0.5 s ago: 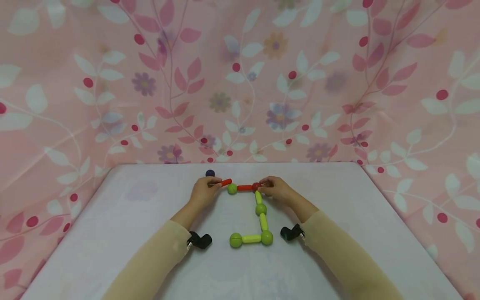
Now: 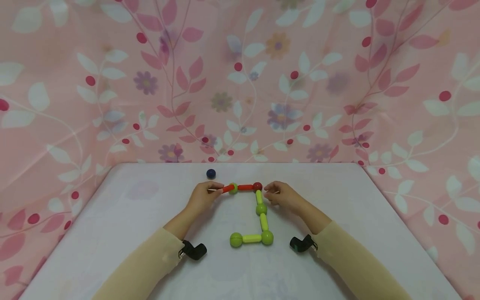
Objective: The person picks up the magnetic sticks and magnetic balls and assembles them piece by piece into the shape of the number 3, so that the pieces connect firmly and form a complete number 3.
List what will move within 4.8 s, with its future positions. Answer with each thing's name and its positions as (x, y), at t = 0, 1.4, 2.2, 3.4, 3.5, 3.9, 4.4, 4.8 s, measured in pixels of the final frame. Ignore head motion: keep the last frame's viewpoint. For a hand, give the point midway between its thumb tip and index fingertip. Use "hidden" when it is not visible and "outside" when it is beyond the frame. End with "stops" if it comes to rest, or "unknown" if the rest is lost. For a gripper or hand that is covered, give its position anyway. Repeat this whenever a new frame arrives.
red magnetic stick: (227, 188) (246, 208) stops
left hand: (221, 190) (240, 209) (243, 210) (243, 210) (243, 210) (238, 204) (222, 182) (212, 172)
right hand: (263, 194) (261, 208) stops

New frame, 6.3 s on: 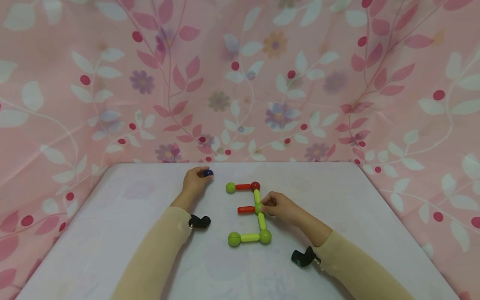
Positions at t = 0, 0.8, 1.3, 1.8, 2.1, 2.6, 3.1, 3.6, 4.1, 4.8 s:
dark blue magnetic ball: (209, 174) (212, 182) (216, 190) (222, 198) (226, 204) (229, 208) stops
left hand: (209, 172) (212, 180) (216, 190) (222, 199) (226, 204) (229, 209) stops

